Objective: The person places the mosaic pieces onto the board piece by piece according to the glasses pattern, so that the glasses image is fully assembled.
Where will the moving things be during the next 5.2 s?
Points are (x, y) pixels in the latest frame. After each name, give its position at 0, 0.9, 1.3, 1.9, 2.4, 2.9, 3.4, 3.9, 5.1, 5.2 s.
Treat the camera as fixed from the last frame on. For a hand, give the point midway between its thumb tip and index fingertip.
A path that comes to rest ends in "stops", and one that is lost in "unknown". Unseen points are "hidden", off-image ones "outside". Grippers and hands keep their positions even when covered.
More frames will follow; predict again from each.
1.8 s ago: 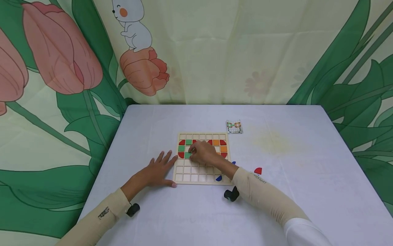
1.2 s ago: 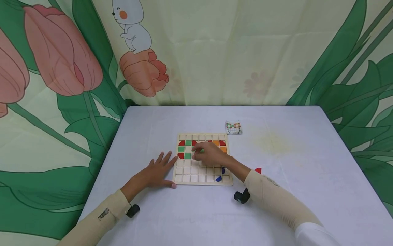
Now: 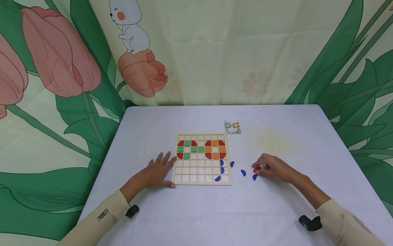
red quarter-circle mosaic piece: (257, 169) (251, 165) (237, 160) (218, 155) (205, 154) (196, 155) stops
right hand: (258, 171) (251, 169) (237, 164) (219, 159) (206, 156) (198, 155) (196, 156) (195, 156) (215, 152) (223, 154)

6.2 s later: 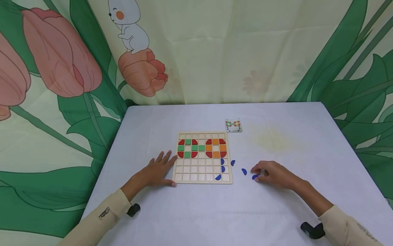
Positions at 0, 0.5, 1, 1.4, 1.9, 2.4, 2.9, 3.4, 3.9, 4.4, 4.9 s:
blue semicircle mosaic piece: (255, 177) (253, 175) (253, 175) (253, 175) (242, 168) (226, 163) (212, 161) (198, 160) (187, 159) (182, 159) (182, 160)
right hand: (256, 178) (256, 177) (255, 178) (254, 178) (242, 171) (225, 167) (212, 165) (198, 162) (187, 160) (182, 162) (181, 163)

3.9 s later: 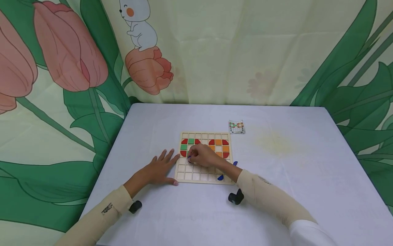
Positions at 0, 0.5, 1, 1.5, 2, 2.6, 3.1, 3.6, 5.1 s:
right hand: (190, 160) (185, 161) (184, 162) (185, 161) (184, 161) (184, 161) (200, 156) (238, 163) (237, 165)

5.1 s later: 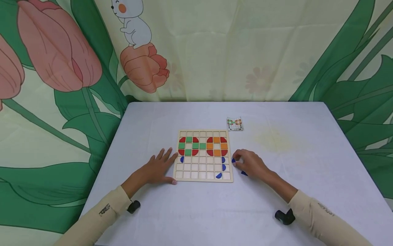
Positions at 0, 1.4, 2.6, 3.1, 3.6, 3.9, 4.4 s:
blue semicircle mosaic piece: (234, 161) (205, 155) (182, 165) stops
right hand: (235, 162) (205, 158) (181, 168) (181, 168) (182, 166) (195, 161) (238, 169)

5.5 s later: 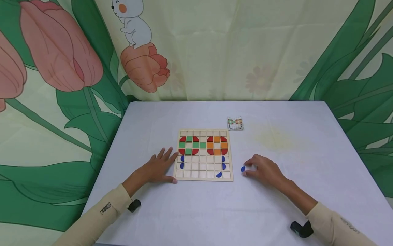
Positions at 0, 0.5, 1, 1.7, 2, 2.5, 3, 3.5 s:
blue semicircle mosaic piece: (243, 169) (242, 169) (240, 167) (204, 164) (191, 168) (184, 172) stops
right hand: (246, 170) (244, 171) (240, 170) (205, 167) (191, 171) (184, 175) (186, 174) (190, 167)

